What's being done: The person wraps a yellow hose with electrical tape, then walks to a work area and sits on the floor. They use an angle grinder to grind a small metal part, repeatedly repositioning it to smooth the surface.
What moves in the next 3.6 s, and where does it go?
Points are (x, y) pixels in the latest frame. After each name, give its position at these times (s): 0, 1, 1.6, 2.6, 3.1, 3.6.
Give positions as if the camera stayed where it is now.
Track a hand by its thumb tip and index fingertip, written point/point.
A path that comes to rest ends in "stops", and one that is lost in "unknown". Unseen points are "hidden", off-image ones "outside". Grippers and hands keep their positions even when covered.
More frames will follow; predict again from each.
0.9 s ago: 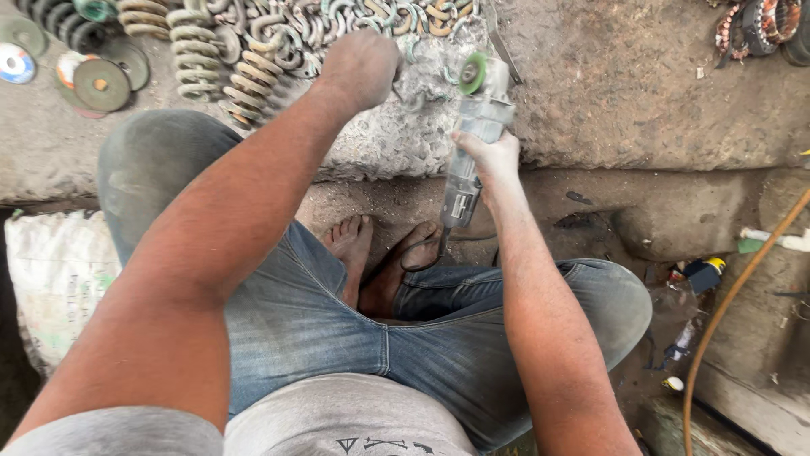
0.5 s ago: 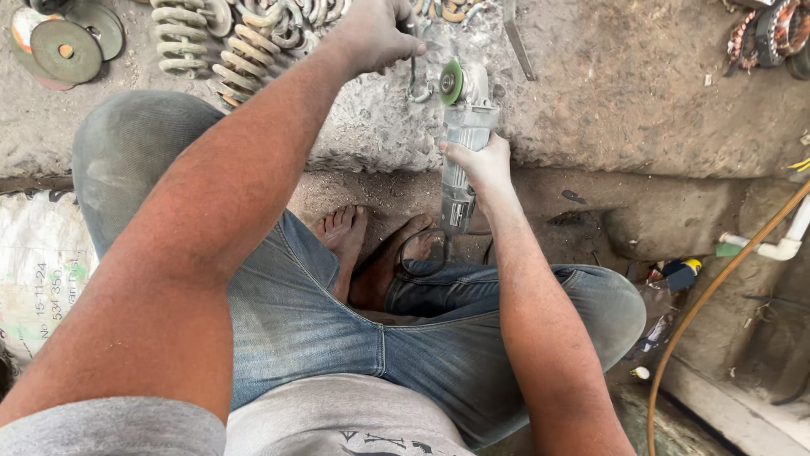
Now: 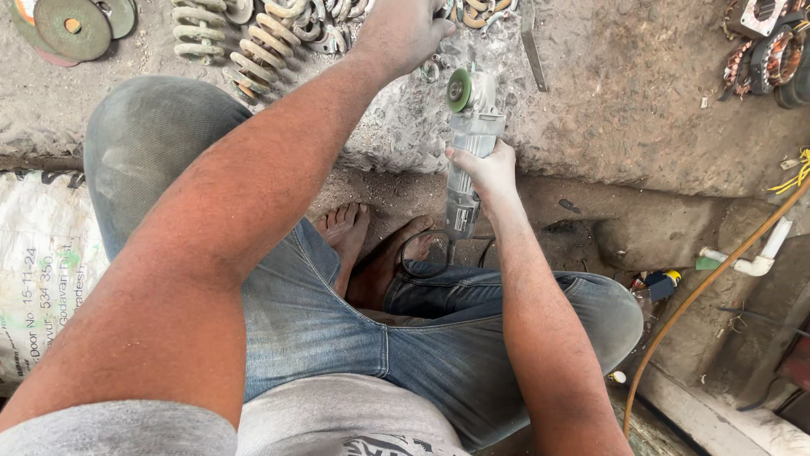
small curved metal part: hidden hidden hidden (453, 40) (449, 49) (456, 59)
left hand: (454, 28)/(435, 25) (462, 28)/(440, 33) (459, 28)/(443, 29) (457, 25)/(456, 38) (413, 50)/(413, 39) (420, 62)/(424, 57)
right hand: (451, 152)/(463, 140) (446, 151)/(457, 140) (447, 151)/(455, 138) (468, 137)/(476, 130) stops

